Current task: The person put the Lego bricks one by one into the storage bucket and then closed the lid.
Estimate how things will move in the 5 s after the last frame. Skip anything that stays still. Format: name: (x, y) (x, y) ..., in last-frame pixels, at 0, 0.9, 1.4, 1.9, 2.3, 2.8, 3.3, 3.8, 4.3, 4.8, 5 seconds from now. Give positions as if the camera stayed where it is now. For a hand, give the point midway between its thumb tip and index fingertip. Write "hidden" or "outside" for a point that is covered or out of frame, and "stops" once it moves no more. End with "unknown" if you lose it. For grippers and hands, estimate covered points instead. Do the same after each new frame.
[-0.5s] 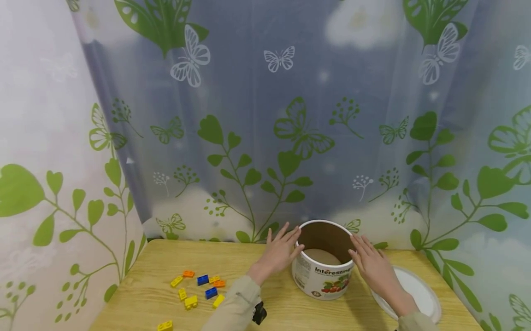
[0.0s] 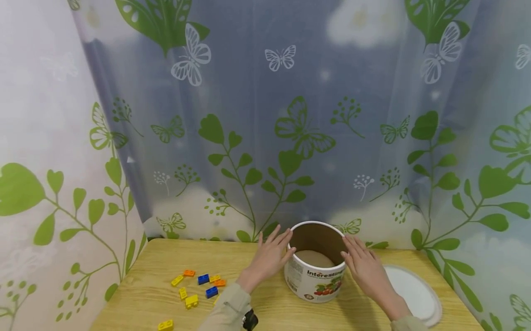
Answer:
white storage bucket: (315, 262) (302, 267) (296, 271) (291, 276) (288, 281) (288, 286) stops
left hand: (292, 237) (278, 243) unknown

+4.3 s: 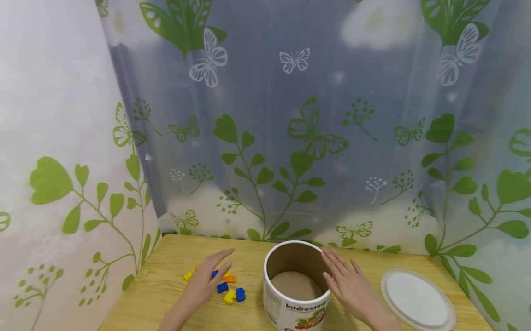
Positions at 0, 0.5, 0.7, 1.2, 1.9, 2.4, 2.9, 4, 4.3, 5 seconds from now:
yellow Lego brick: (178, 317) (178, 317) (178, 317) (178, 315) (197, 294) (221, 278) (245, 259) (296, 251) (299, 254) (300, 269)
left hand: (236, 251) (200, 280) (195, 296) (190, 308) (208, 287) (231, 273) (253, 256) (301, 248) stops

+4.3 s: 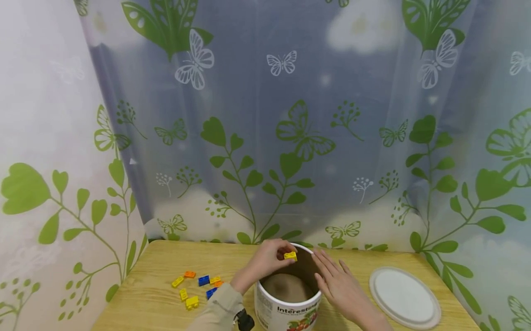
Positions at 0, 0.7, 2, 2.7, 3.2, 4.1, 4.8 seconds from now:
yellow Lego brick: (290, 256) (290, 271) (281, 279) stops
yellow Lego brick: (192, 303) (192, 303) (192, 303) (192, 303) (194, 302) (201, 292) (227, 265)
left hand: (294, 251) (293, 252) (230, 241) (204, 281) (203, 295) (210, 286) (236, 259)

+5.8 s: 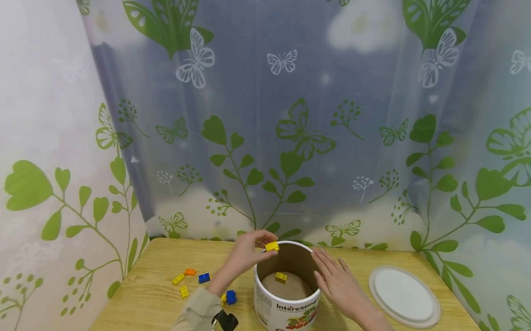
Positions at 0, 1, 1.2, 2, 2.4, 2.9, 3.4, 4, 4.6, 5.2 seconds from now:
yellow Lego brick: (271, 246) (293, 259) (294, 259) (302, 296) stops
yellow Lego brick: (223, 299) (223, 299) (223, 299) (223, 299) (223, 299) (223, 299) (223, 299) (220, 299) (220, 298) (223, 279)
left hand: (277, 243) (297, 254) (298, 254) (290, 240) (271, 234) (249, 241) (233, 265) (227, 291) (226, 293) (231, 273)

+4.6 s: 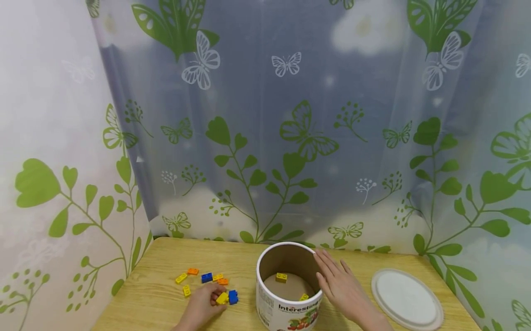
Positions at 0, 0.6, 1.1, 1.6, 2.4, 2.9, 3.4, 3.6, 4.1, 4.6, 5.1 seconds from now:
yellow Lego brick: (222, 298) (226, 279) (235, 260) (260, 248) (291, 251) (294, 259) (301, 283) stops
left hand: (229, 293) (233, 273) (241, 255) (265, 244) (294, 248) (296, 256) (297, 248) (293, 244) (271, 234) (253, 240) (248, 263)

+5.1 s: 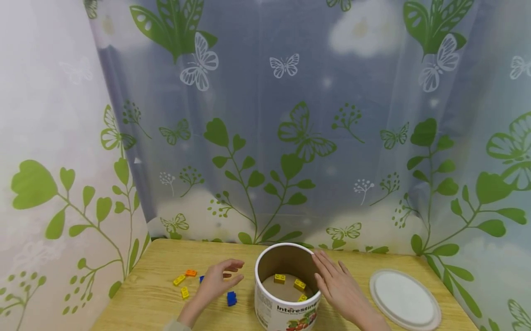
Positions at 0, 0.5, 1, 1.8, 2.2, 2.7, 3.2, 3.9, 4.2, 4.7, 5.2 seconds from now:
blue Lego brick: (231, 298) (231, 296) (232, 296) (238, 265) (243, 257) (265, 248) (285, 254) (288, 262) (284, 296) stops
left hand: (246, 264) (240, 289) (240, 292) (244, 261) (249, 253) (269, 244) (289, 250) (293, 255) (291, 248) (284, 243) (261, 238)

